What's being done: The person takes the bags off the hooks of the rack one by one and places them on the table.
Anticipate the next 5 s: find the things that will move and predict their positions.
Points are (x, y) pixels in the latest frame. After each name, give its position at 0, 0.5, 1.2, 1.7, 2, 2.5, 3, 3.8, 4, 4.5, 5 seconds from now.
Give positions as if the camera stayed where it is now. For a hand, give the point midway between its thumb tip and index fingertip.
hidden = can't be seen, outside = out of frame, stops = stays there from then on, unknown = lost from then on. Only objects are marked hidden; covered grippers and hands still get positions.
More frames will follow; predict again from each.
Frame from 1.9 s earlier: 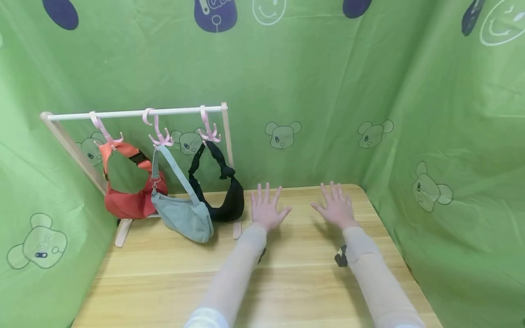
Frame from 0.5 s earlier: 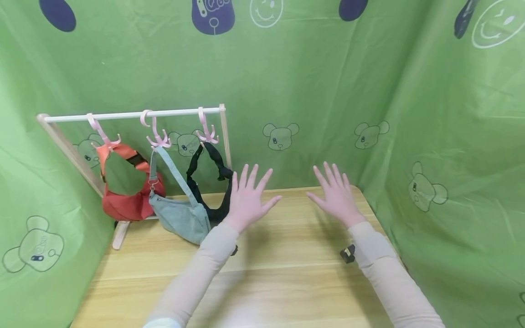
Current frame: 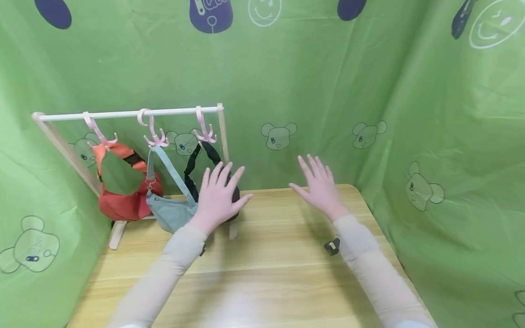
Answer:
red bag with orange strap: (126, 205) (126, 205) (126, 205) (126, 205) (126, 205) (126, 205) (123, 204) (102, 202) (88, 207) (56, 207) (43, 199)
left hand: (261, 181) (233, 184) (179, 183) (146, 174) (125, 167) (93, 145) (81, 133) (69, 130) (71, 130) (72, 133) (71, 135)
right hand: (307, 170) (283, 166) (259, 154) (247, 136) (239, 133) (235, 131) (235, 131) stops

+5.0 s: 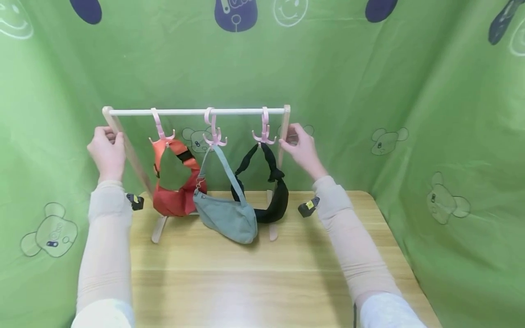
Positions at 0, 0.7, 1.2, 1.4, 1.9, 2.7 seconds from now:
red bag with orange strap: (175, 201) (161, 204) (139, 207) (135, 206) (119, 207) (103, 206)

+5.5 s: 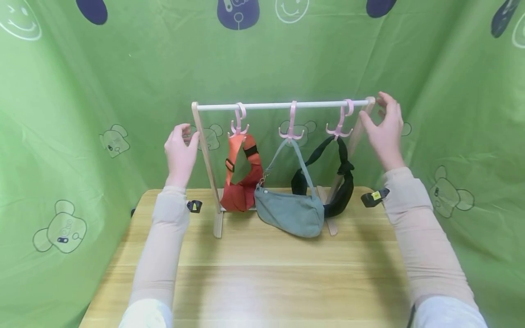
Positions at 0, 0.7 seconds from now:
left hand: (208, 129) (217, 142)
right hand: (381, 102) (334, 81)

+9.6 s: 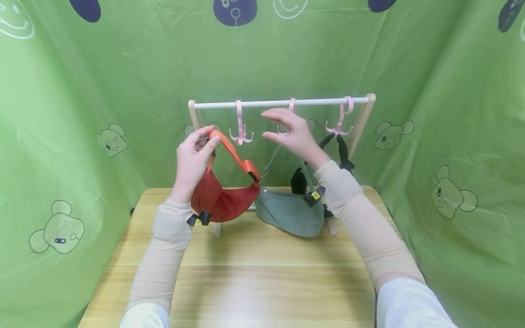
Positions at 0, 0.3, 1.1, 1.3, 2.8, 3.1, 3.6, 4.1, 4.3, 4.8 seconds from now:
red bag with orange strap: (223, 201) (225, 201) (223, 204) (222, 204) (224, 209) (222, 213) (222, 229) (219, 250) (217, 255) (214, 263)
left hand: (231, 132) (232, 133) (228, 137) (224, 140) (207, 162) (206, 171) (206, 190) (200, 209) (198, 215) (196, 218)
right hand: (276, 127) (271, 149) (264, 175) (265, 174) (270, 168) (268, 173) (265, 192) (261, 210) (259, 215) (255, 221)

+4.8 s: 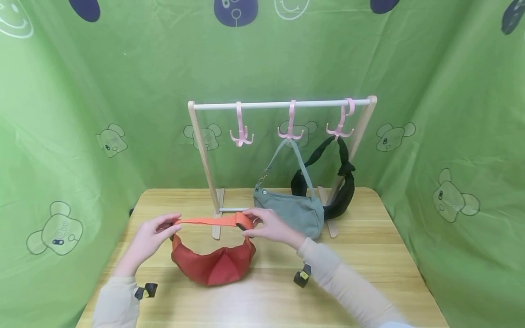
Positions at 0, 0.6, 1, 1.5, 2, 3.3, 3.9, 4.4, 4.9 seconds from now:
left hand: (196, 220) (199, 212) (201, 206) (201, 205) (200, 206) (201, 213) (199, 216) stops
right hand: (254, 223) (254, 216) (252, 209) (252, 209) (251, 212) (250, 215) (253, 216) stops

